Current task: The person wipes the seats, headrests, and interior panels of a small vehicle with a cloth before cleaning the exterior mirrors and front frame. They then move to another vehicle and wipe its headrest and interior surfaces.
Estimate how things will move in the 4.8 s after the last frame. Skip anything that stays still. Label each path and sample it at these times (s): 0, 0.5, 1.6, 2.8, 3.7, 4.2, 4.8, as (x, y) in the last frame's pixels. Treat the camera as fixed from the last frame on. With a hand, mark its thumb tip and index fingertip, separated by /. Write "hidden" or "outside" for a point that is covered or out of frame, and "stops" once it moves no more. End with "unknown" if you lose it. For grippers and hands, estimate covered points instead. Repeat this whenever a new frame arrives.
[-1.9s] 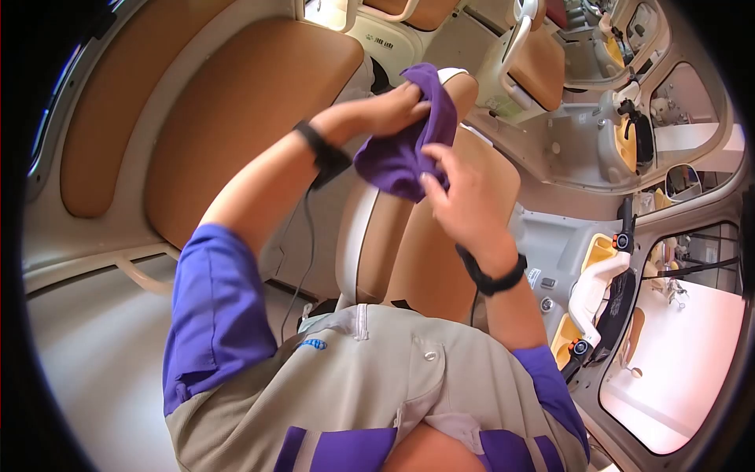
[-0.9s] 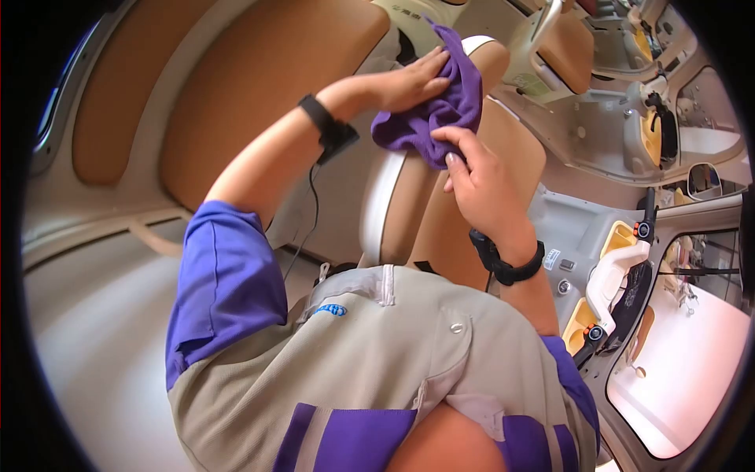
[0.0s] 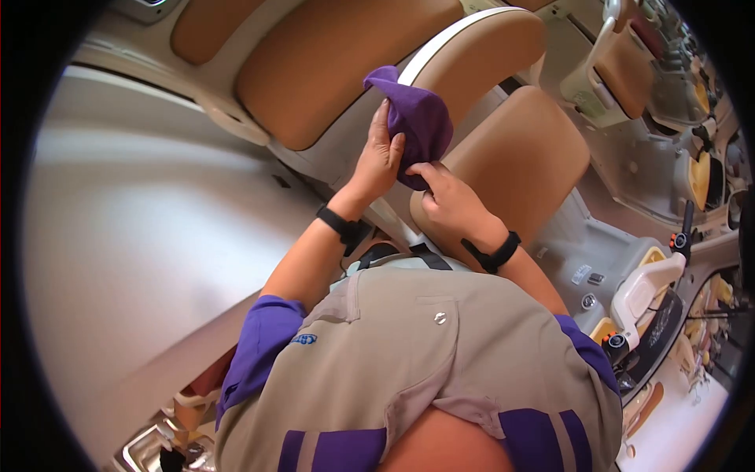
purple cleaning cloth: (418, 120) (393, 159) (404, 123) (528, 183) (521, 226) (545, 220) (564, 200)
left hand: (402, 135)/(386, 103) (382, 189)/(367, 168) (406, 107)/(398, 90) (520, 175)/(524, 167) (525, 258)/(534, 256) (553, 219)/(558, 216) (567, 211)/(571, 207)
right hand: (427, 189)/(413, 170) (394, 209)/(391, 183) (423, 153)/(424, 143) (539, 190)/(547, 186) (511, 241)/(510, 233) (540, 220)/(533, 212) (567, 188)/(559, 181)

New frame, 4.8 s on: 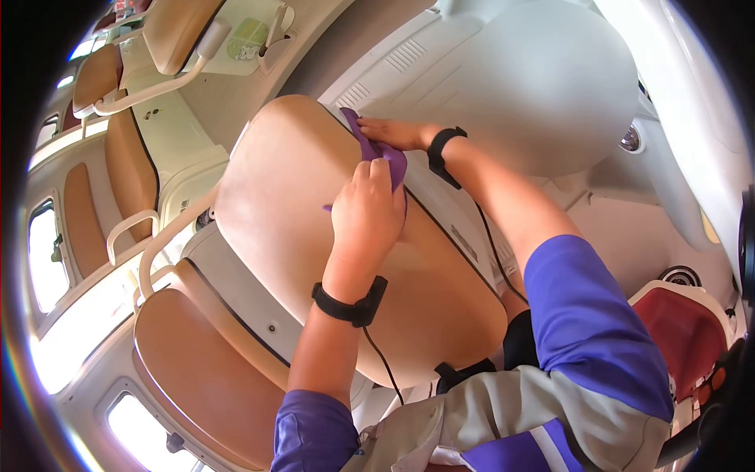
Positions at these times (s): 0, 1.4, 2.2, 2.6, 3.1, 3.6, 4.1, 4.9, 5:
purple cleaning cloth: (380, 156) (436, 215) (590, 105) (655, 163) (647, 161) (712, 325) (679, 362) hidden hidden
left hand: (395, 189)/(383, 176) (479, 253)/(472, 241) (574, 121)/(569, 84) (634, 196)/(644, 120) (657, 203)/(678, 164) (688, 407)/(726, 353) (635, 458)/(698, 401) unknown
right hand: (361, 131)/(355, 133) (478, 255)/(473, 251) (610, 134)/(599, 114) (695, 212)/(699, 181) (676, 201)/(666, 146) (735, 317)/(738, 273) (691, 328)/(697, 311) unknown

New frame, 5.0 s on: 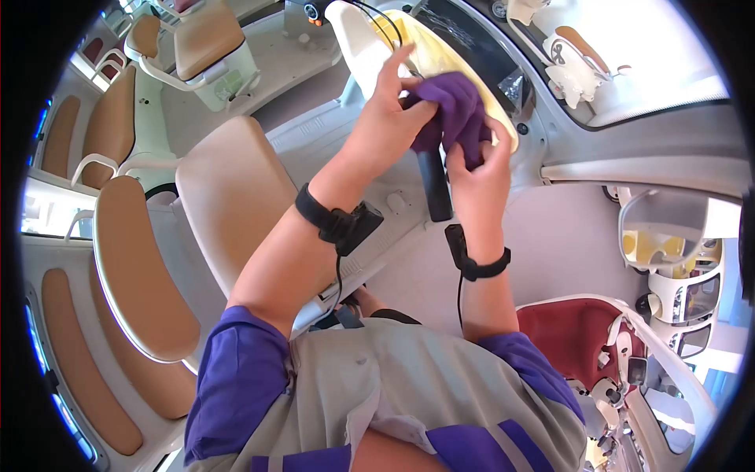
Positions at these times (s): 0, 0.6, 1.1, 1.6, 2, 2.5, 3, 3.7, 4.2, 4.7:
purple cleaning cloth: (451, 112) (396, 150) (426, 217) (441, 223) (445, 221) (461, 188) (474, 155) (497, 163) (472, 148) (454, 180)
left hand: (427, 102)/(424, 65) (391, 150)/(376, 127) (393, 213)/(385, 195) (446, 231)/(437, 185) (441, 224)/(437, 185) (449, 184)/(461, 143) (471, 169)/(477, 135) (488, 181)/(500, 157) (459, 150)/(465, 128) (434, 174)/(441, 152)
right hand: (455, 145)/(472, 124) (424, 131)/(429, 97) (463, 174)/(459, 150) (451, 217)/(454, 192) (452, 218)/(457, 200) (471, 168)/(466, 159) (473, 160)/(475, 143) (494, 173)/(487, 150) (483, 147)/(480, 131) (480, 181)/(470, 166)

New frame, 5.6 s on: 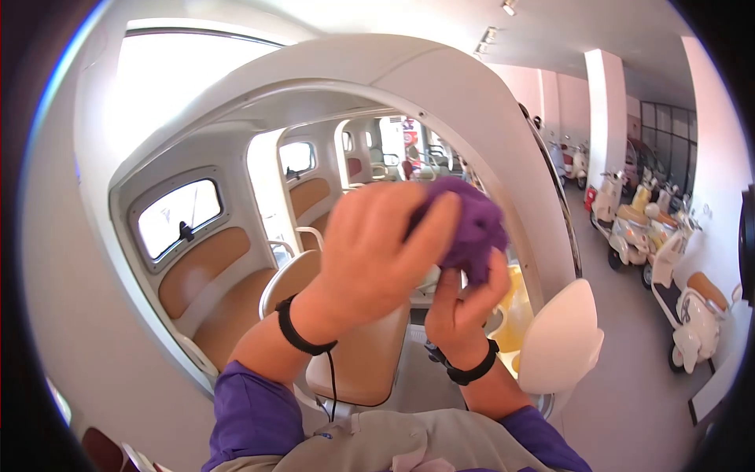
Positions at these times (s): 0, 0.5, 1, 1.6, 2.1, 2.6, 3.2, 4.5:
purple cleaning cloth: (465, 224) (355, 130) (206, 142) (239, 150) (168, 179) (146, 213) (169, 202) (223, 178)
left hand: (424, 238)/(447, 199) (301, 127)/(302, 98) (207, 177)/(209, 175) (211, 198)/(217, 177) (166, 212)/(173, 204) (147, 225)/(153, 217) (164, 216)/(170, 207) (192, 199)/(194, 187)
right hand: (445, 270)/(488, 241) (382, 124)/(398, 61) (203, 117)/(185, 100) (247, 90)/(242, 57) (165, 153)/(148, 128) (129, 186)/(127, 185) (162, 169)/(159, 167) (236, 138)/(222, 129)

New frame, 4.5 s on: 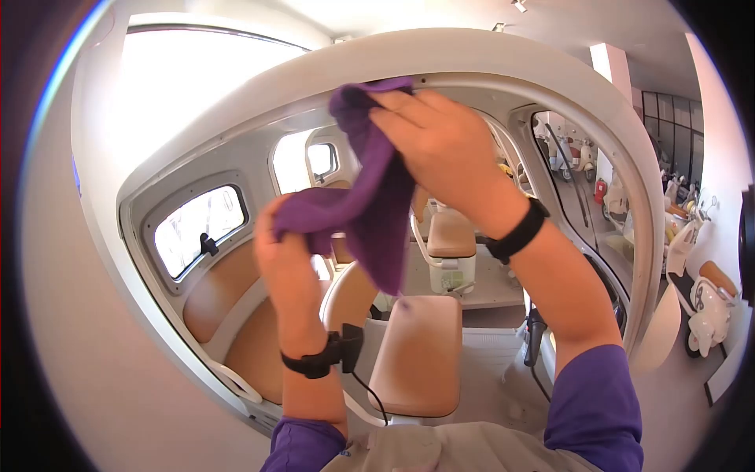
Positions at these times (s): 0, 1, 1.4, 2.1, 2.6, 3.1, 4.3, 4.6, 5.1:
purple cleaning cloth: (368, 189) (630, 262) (580, 178) (622, 268) (609, 282) (597, 345) (669, 344) (666, 357) (669, 350)
left hand: (296, 217)/(297, 198) (589, 227)/(602, 215) (548, 187)/(549, 165) (565, 313)/(574, 298) (576, 308)/(585, 295) (579, 341)/(589, 335) (666, 345)/(671, 331) (657, 368)/(662, 354) (662, 366)/(667, 349)
right hand: (403, 133)/(382, 115) (659, 260)/(673, 245) (617, 135)/(625, 94) (642, 253)/(670, 204) (630, 259)/(668, 228) (615, 338)/(639, 327) (662, 360)/(679, 321) (663, 366)/(674, 341) (669, 355)/(675, 334)

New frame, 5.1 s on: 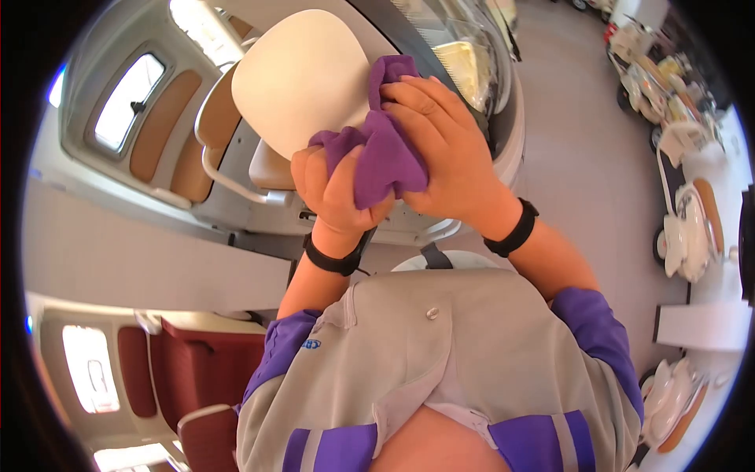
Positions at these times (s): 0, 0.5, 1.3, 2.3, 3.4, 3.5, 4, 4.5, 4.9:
purple cleaning cloth: (382, 147) (443, 103) (452, 59) (407, 69) (466, 151) (456, 159) (466, 147) (448, 128) (487, 155)
left hand: (366, 174)/(362, 140) (417, 114)/(415, 87) (395, 100)/(397, 60) (397, 108)/(391, 93) (415, 153)/(420, 147) (411, 156)/(412, 148) (457, 181)/(453, 164) (450, 147)/(432, 139) (487, 185)/(481, 175)
right hand: (390, 159)/(384, 114) (435, 127)/(437, 93) (474, 25)/(488, 3) (410, 65)/(381, 13) (486, 101)/(497, 83) (470, 121)/(478, 101) (470, 134)/(470, 117) (455, 119)/(455, 100) (491, 155)/(492, 138)

